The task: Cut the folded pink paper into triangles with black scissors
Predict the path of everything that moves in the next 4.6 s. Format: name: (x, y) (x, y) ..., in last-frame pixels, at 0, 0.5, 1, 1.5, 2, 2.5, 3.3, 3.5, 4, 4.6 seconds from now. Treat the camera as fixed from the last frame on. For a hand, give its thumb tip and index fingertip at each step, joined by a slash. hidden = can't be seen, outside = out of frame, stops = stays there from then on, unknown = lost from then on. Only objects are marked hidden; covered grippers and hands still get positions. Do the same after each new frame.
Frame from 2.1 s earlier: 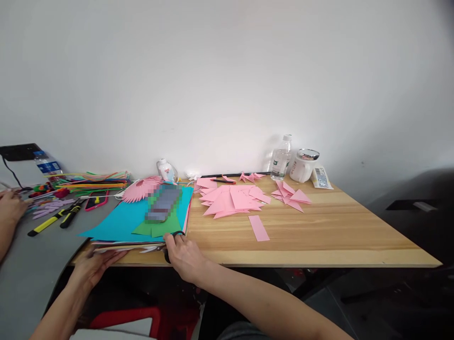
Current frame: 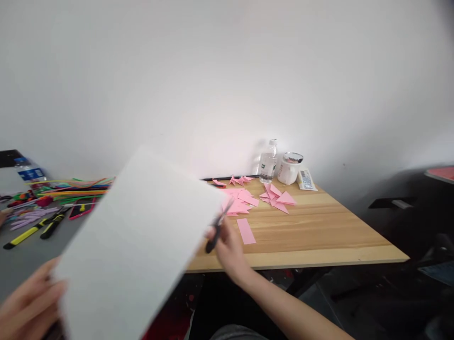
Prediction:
black scissors: (216, 230) (430, 234) (274, 176) (247, 191) (238, 203) (235, 207) (244, 197) (243, 198) (243, 197) (250, 185)
large white sheet: (135, 247) (336, 248) (329, 249) stops
folded pink paper: hidden hidden hidden hidden hidden hidden (225, 192) (224, 192) (224, 192) (230, 179)
right hand: (210, 230)/(211, 218) (400, 233)/(411, 230) (266, 173)/(267, 169) (242, 190)/(243, 187) (242, 204)/(234, 198) (234, 211)/(230, 203) (240, 198)/(240, 195) (238, 198)/(240, 196) (238, 197)/(240, 195) (241, 184)/(246, 184)

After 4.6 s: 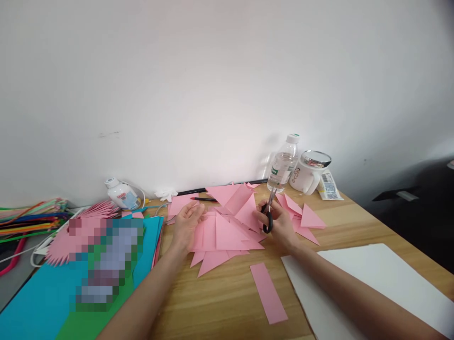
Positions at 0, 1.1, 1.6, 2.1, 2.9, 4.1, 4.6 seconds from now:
black scissors: (268, 213) (252, 253) (255, 244) (257, 238) (270, 227) (237, 257) (236, 251)
folded pink paper: (236, 201) (224, 209) (224, 215) (231, 234) (223, 228) (208, 209) (209, 208)
left hand: (201, 204)/(198, 200) (216, 221)/(227, 219) (216, 223)/(228, 223) (220, 231)/(236, 239) (218, 227)/(222, 238) (205, 220)/(215, 230) (207, 221)/(215, 230)
right hand: (255, 213)/(261, 209) (239, 263)/(241, 254) (240, 249)/(242, 242) (240, 240)/(250, 236) (255, 223)/(259, 216) (229, 266)/(224, 255) (228, 259)/(220, 252)

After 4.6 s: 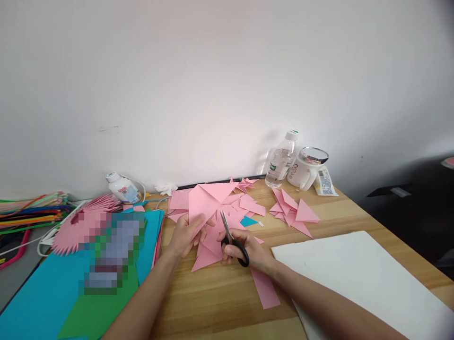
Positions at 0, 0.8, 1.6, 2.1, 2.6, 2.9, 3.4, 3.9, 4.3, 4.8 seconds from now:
folded pink paper: (208, 202) (209, 199) (217, 210) stops
left hand: (206, 214)/(213, 223) (209, 217)/(216, 224) (217, 227)/(223, 234) (222, 227)/(225, 235) (220, 229)/(225, 236) (220, 229)/(224, 237) (219, 228)/(224, 235) (211, 222)/(218, 227) (210, 223)/(217, 227) (211, 223)/(216, 230)
right hand: (225, 249)/(218, 242) (227, 252)/(220, 237) (232, 252)/(226, 245) (231, 254)/(227, 246) (230, 254)/(228, 249) (229, 255)/(232, 249) stops

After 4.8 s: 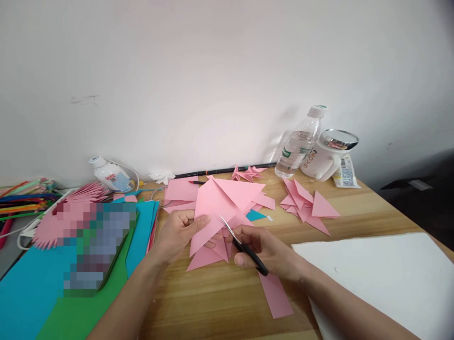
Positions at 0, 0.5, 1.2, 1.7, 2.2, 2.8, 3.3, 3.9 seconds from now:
left hand: (212, 220)/(218, 228) (214, 222)/(221, 228) (212, 221)/(219, 229) (214, 220)/(219, 228) (214, 220)/(219, 230) (218, 224)/(222, 238) stops
right hand: (236, 264)/(239, 254) (237, 264)/(238, 255) (234, 262)/(240, 254) (232, 260)/(230, 252) (232, 258)/(229, 250) stops

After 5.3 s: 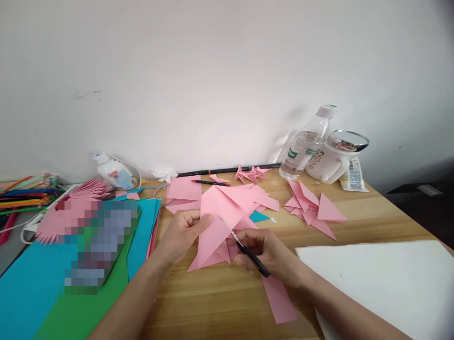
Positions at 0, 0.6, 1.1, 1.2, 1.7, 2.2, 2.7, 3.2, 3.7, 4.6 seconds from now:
folded pink paper: (222, 212) (230, 214) (230, 214) (229, 215) (229, 215) (228, 215) (228, 215) (224, 216) (228, 222) (228, 223)
left hand: (217, 220)/(217, 232) (222, 224)/(218, 240) (221, 222)/(212, 241) (221, 222)/(212, 241) (219, 222)/(214, 241) (220, 221)/(214, 239) (220, 223)/(216, 240) (215, 217)/(210, 229) (220, 218)/(212, 236) (218, 218)/(209, 238)
right hand: (235, 266)/(232, 250) (237, 263)/(236, 247) (236, 261)/(237, 248) (236, 260)/(238, 249) (235, 258)/(237, 249) (235, 259)/(237, 250) (235, 257)/(241, 251) (234, 262)/(242, 246) (235, 264)/(237, 246) (234, 260)/(231, 245)

